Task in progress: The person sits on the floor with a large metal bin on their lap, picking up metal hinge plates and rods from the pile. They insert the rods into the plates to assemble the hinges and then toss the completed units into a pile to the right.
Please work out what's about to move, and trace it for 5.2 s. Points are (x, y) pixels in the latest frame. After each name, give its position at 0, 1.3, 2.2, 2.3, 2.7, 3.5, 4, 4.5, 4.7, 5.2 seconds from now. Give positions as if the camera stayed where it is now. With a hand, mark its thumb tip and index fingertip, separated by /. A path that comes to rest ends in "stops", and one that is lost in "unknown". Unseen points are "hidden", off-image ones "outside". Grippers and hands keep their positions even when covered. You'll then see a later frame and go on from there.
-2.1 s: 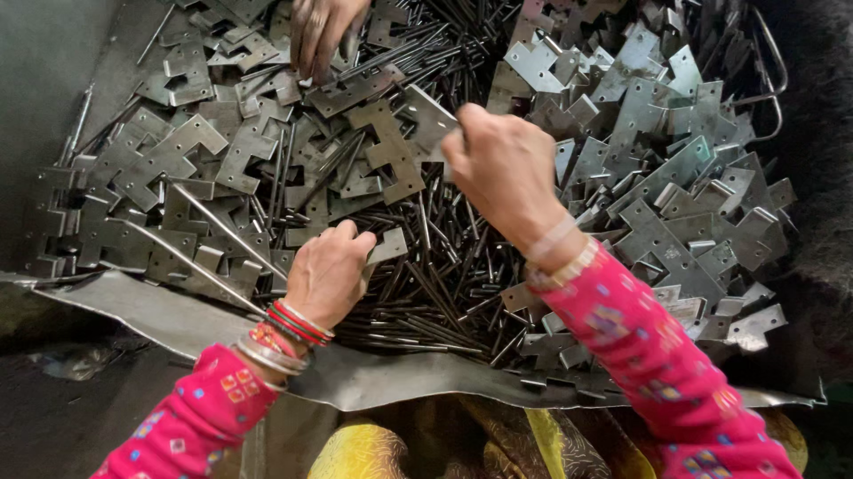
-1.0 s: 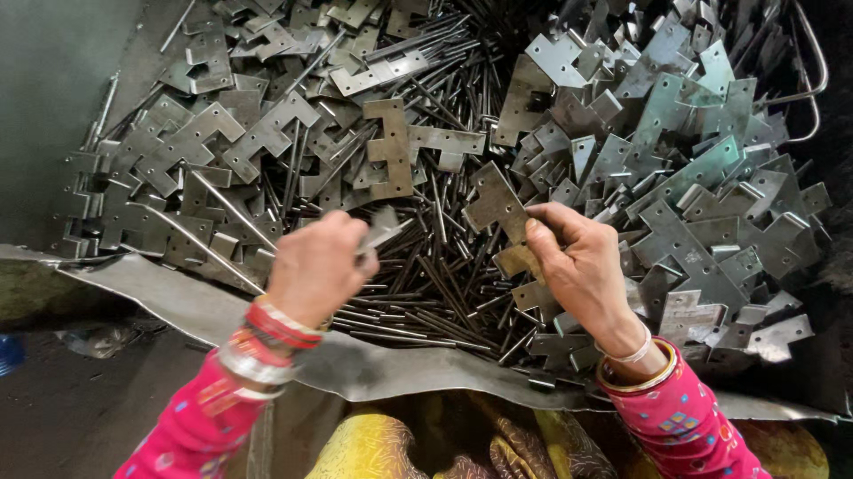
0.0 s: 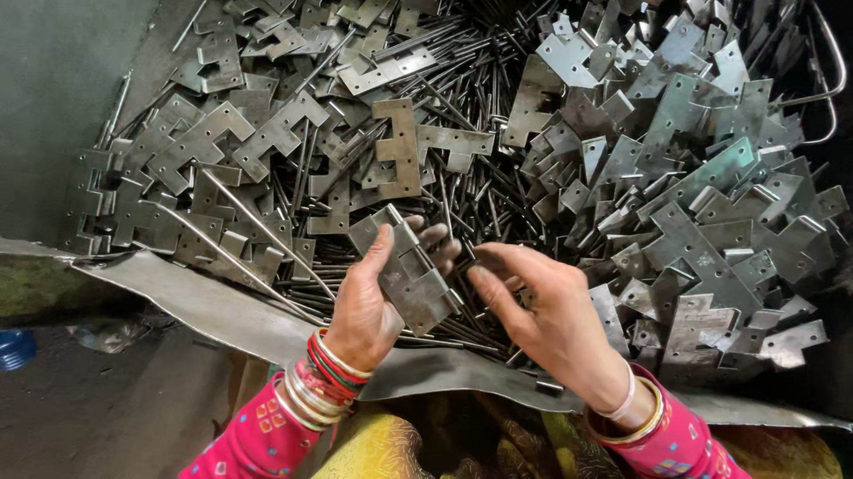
steel hinge plate with pin: (403, 269) outside hidden hidden hidden hidden hidden hidden hidden hidden
notched steel hinge plate: (460, 273) outside hidden hidden hidden hidden hidden hidden hidden hidden
brownish hinge plate with pin: (399, 148) (317, 228) (405, 201) (440, 209) (407, 186) (435, 270) (486, 273) (815, 145) outside hidden
notched steel hinge plate: hidden (559, 295) (544, 306) (538, 285) (571, 268) (450, 276) (485, 274) (791, 153) outside hidden
steel hinge plate with pin: hidden hidden hidden hidden hidden (426, 163) (426, 163) (421, 205) (382, 217) (495, 239)
left hand: (380, 228)/(420, 223) (292, 195)/(293, 181) (414, 224)/(409, 205) (424, 217)/(430, 203) (431, 179)/(435, 178) (428, 233)/(463, 231) (405, 182)/(394, 155) (320, 199)/(317, 195) (284, 215)/(277, 213) (350, 221)/(382, 243)
right hand: (476, 278)/(477, 251) outside (560, 293)/(561, 291) (568, 277)/(567, 269) (624, 270)/(612, 260) (474, 308)/(484, 265) (503, 296)/(497, 278) (813, 211)/(819, 207) outside (665, 236)/(686, 221)

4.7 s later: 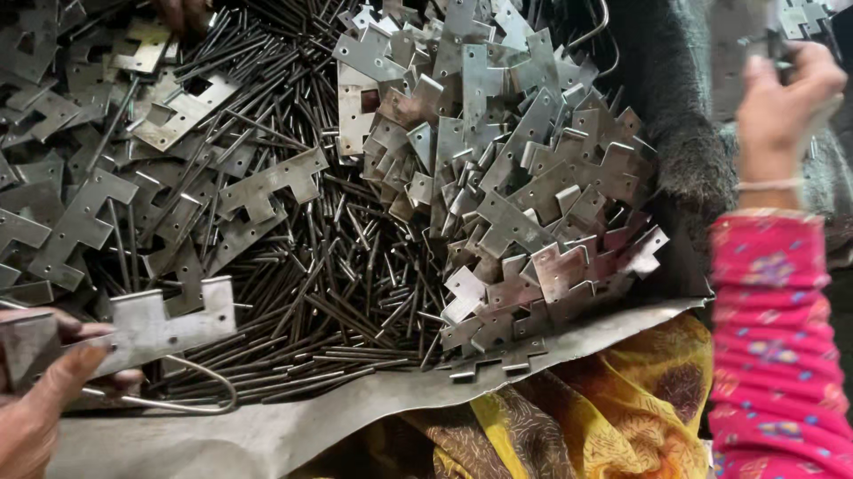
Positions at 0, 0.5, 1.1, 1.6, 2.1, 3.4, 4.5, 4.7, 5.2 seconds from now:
steel hinge plate with pin: (153, 326) (160, 380) (236, 314) outside (247, 358) (480, 210) hidden hidden hidden
notched steel hinge plate: hidden hidden (442, 317) (406, 299) (328, 330) (483, 217) hidden hidden hidden
steel hinge plate with pin: hidden hidden (203, 244) (203, 244) (203, 244) (235, 268) (172, 281) (79, 254) (271, 292)
tarnished notched hinge plate: (273, 184) (273, 184) (273, 184) (273, 184) (273, 184) (273, 184) (273, 184) (197, 231) (171, 198)
left hand: (95, 331)/(89, 329) (159, 321)/(212, 327) (269, 319)/(264, 318) (145, 280)/(173, 278) (271, 289)/(332, 284) (209, 280)/(223, 260) (181, 283)/(215, 293) (124, 256)/(160, 267) (245, 312)/(245, 305)
right hand: (758, 63)/(773, 46) (492, 219)/(501, 202) (449, 315)/(444, 286) (421, 293)/(419, 257) (309, 278)/(309, 233) (515, 229)/(520, 210) (267, 203)/(253, 189) (225, 209)/(205, 186) (198, 160)/(204, 166)

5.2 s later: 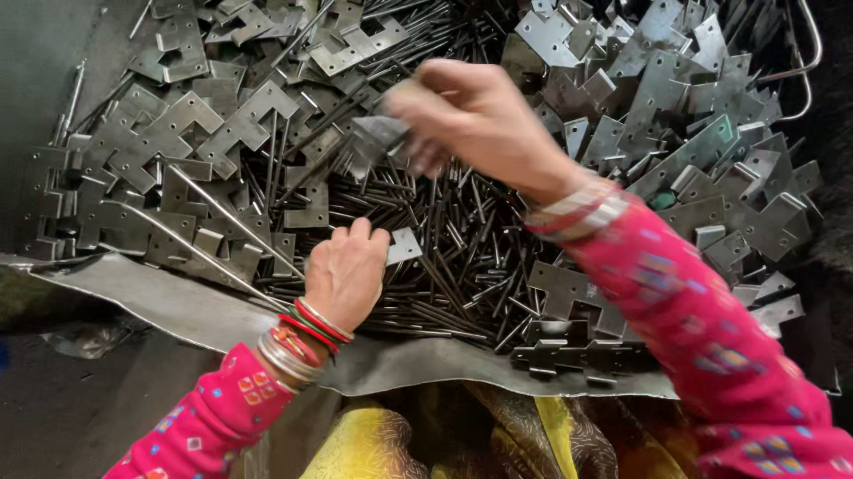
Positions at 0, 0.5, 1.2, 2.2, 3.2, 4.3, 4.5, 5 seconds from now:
steel hinge plate with pin: (397, 247) (320, 231) (414, 276) outside hidden hidden hidden hidden
tarnished notched hinge plate: (380, 140) (524, 245) (428, 278) outside hidden hidden hidden hidden
steel hinge plate with pin: hidden hidden hidden (371, 186) (432, 246) (351, 237) (394, 250) (414, 262)
notched steel hinge plate: (580, 295) (580, 295) (580, 295) (580, 295) (586, 271) (518, 248) (481, 224) (477, 215)
left hand: (373, 258)/(375, 252) (330, 202)/(350, 205) (415, 246)/(450, 236) (374, 198)/(363, 183) (420, 250)/(422, 230) (365, 201)/(381, 194) (396, 227)/(416, 212) (406, 225)/(427, 220)
right hand: (415, 112)/(412, 118) (526, 239)/(526, 209) (444, 312)/(436, 279) outside (630, 292)/(632, 262) (561, 259)/(556, 236) (509, 264)/(513, 234) (498, 261)/(504, 228)

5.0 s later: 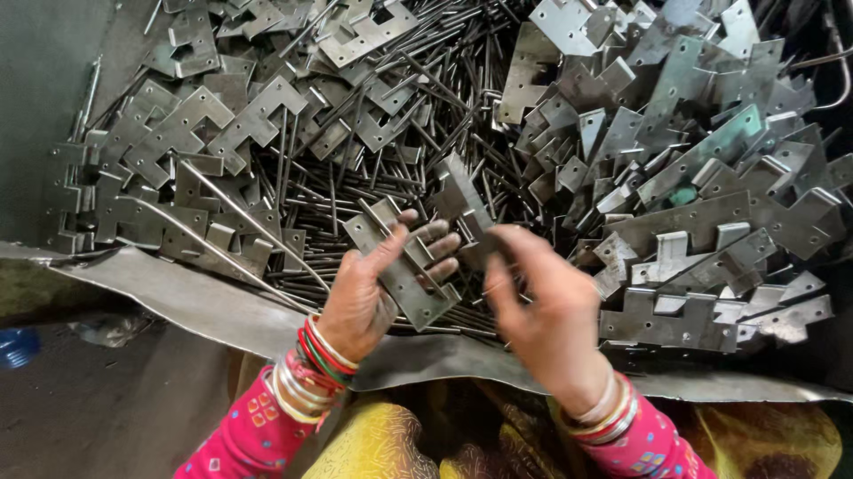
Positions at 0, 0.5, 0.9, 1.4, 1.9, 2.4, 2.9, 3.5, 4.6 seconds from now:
U-shaped metal rod tool: (229, 237) (229, 237) (229, 237) (229, 237) (229, 237) (210, 240) (250, 170) (192, 198) (217, 212)
steel hinge plate with pin: (401, 263) (428, 268) (783, 149) outside hidden hidden hidden hidden hidden
notched steel hinge plate: (467, 210) (439, 269) (751, 157) outside hidden hidden hidden hidden hidden
left hand: (390, 227)/(413, 219) (401, 232)/(447, 219) (412, 288)/(420, 271) (419, 305)/(417, 285) (327, 263)/(314, 244) (61, 222)/outside (45, 241)/outside (66, 237)/outside (80, 241)/outside
right hand: (485, 262)/(488, 228) (456, 300)/(456, 261) (816, 217)/(835, 190) outside (384, 273)/(367, 223) (289, 260)/(257, 214) (332, 199)/(293, 119) (265, 209)/(211, 156) (299, 208)/(237, 174)

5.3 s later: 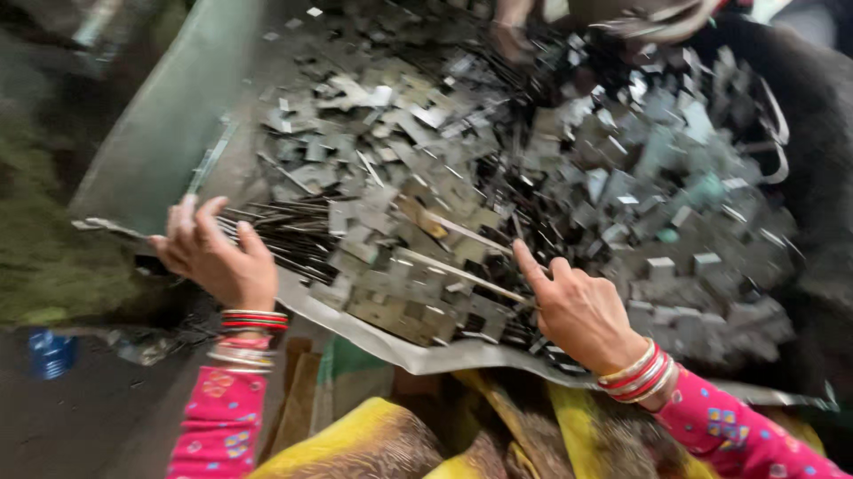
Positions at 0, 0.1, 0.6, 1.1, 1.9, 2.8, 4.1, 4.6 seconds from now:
U-shaped metal rod tool: (473, 257) (488, 260) outside (836, 301) (810, 308) stops
steel hinge plate with pin: hidden hidden hidden hidden hidden (405, 236) (291, 124) (460, 268)
notched steel hinge plate: hidden hidden hidden hidden (682, 360) (614, 335) (593, 306) (577, 296)
left hand: (247, 225)/(222, 206) (251, 228)/(238, 214) (286, 248)/(281, 233) (306, 262)/(293, 248) (416, 255)/(407, 217) (407, 186)/(431, 204) (326, 145)/(313, 144) (474, 248)/(485, 251)
right hand: (547, 303)/(520, 243) (556, 312)/(549, 249) (831, 348)/outside (807, 373)/(824, 371) (713, 372)/(758, 383) (624, 350)/(636, 323) (615, 332)/(626, 324) (605, 312)/(599, 305)

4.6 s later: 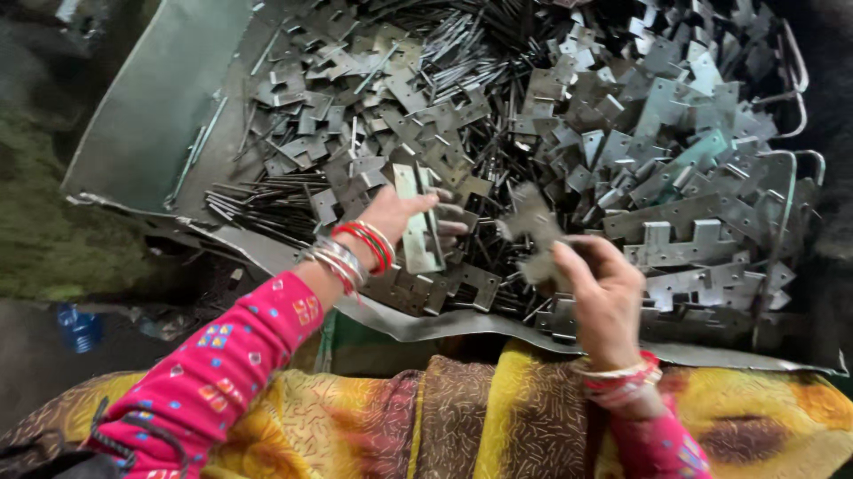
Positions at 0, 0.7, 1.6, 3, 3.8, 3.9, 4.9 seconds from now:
steel hinge plate with pin: (418, 220) (466, 249) outside hidden hidden hidden hidden
notched steel hinge plate: (536, 237) (480, 245) outside hidden hidden hidden hidden
steel hinge plate with pin: hidden hidden hidden hidden (238, 89) (269, 102) (462, 242)
brownish notched hinge plate: hidden hidden (642, 254) (571, 247) (483, 258) (482, 256) (490, 227)
left hand: (431, 198)/(444, 200) (467, 191)/(478, 211) (367, 161)/(351, 159) (309, 185)/(296, 169) (255, 62)/(262, 79) (286, 70)/(304, 85) (451, 182)/(470, 226)
right hand: (561, 249)/(557, 243) (481, 264)/(475, 250) outside (610, 240)/(625, 230) (487, 272)/(503, 252) (488, 270)/(502, 250) (480, 238)/(494, 226)

